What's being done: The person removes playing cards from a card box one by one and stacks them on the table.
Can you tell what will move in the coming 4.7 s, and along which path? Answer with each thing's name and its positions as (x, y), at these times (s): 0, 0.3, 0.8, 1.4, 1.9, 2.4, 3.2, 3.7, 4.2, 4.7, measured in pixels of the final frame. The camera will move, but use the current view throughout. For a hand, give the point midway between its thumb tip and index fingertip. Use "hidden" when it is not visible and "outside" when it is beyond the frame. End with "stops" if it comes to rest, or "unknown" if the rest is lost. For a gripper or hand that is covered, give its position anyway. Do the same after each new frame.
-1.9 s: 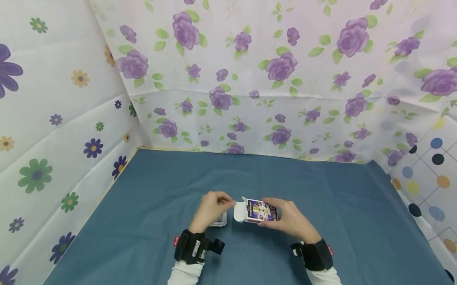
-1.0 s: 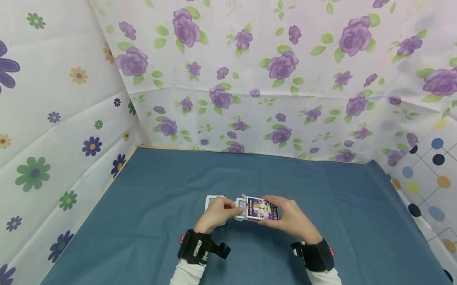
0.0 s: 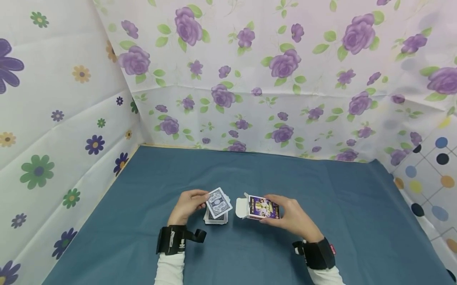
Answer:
blue-backed playing card: hidden hidden hidden hidden hidden hidden (239, 203) (228, 198) (216, 201) (210, 205)
left hand: (207, 193) (203, 193) (207, 192) (208, 192) (223, 192) (242, 207) (230, 203) (218, 193) (208, 190) (204, 192)

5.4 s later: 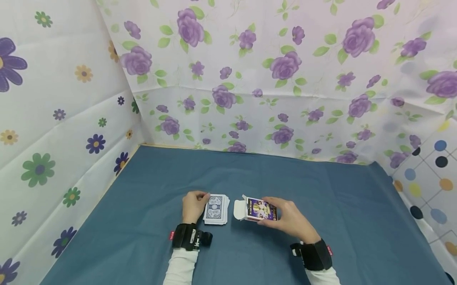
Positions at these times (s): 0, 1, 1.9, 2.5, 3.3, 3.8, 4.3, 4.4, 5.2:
blue-backed playing card: hidden hidden (234, 202) (215, 197) (210, 206) stops
left hand: (207, 193) (241, 209) (224, 198) (203, 190) (204, 191) (204, 191) (208, 194) (209, 194) (242, 207)

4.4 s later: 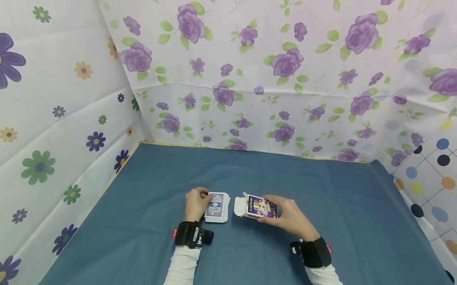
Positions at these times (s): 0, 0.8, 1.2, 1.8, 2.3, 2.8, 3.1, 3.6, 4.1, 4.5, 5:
blue-backed playing card: hidden hidden hidden (240, 200) (232, 193) (215, 191) (210, 198) (213, 203) stops
left hand: (209, 192) (242, 205) (242, 207) (234, 203) (221, 190) (206, 183) (204, 188) (206, 192) (209, 188) (241, 201) (241, 207)

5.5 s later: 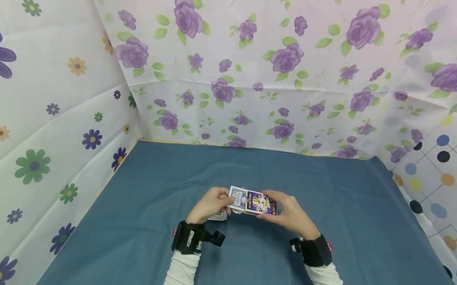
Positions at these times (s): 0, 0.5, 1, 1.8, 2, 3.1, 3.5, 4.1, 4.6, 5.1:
blue-backed playing card: (239, 198) (235, 196) (225, 197) (212, 202) (211, 202) (212, 203) (213, 203) (213, 203) (213, 203) hidden
blue-backed playing card: hidden hidden hidden hidden hidden hidden hidden (236, 198) (227, 194) (213, 196)
left hand: (232, 200) (225, 196) (215, 186) (204, 188) (204, 188) (233, 197) (239, 208) (227, 198) (215, 188) (204, 187)

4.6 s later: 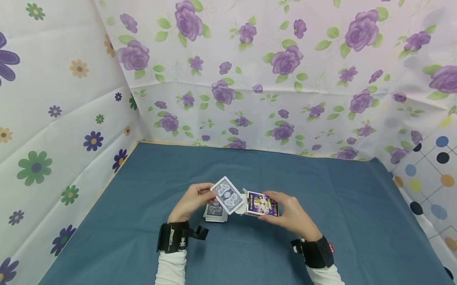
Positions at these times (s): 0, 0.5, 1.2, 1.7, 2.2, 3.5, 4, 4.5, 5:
blue-backed playing card: (227, 195) (213, 197) (213, 206) (213, 206) (213, 206) (213, 206) hidden hidden hidden
left hand: (216, 189) (205, 188) (207, 192) (220, 189) (240, 206) (207, 186) (207, 192) (207, 190) (239, 200)

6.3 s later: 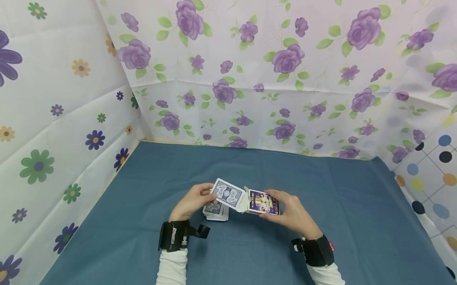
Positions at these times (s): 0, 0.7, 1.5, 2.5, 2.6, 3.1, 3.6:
purple card box: (264, 203) (262, 203) (265, 207) (265, 217) (262, 216) (263, 215) (260, 211)
blue-backed playing card: (228, 193) (212, 199) (214, 203) stops
left hand: (216, 191) (205, 188) (209, 191) (262, 221) (260, 219) (258, 213) (255, 209)
right hand: (259, 201) (257, 202) (260, 206) (260, 212) (261, 211) (258, 210) (256, 206)

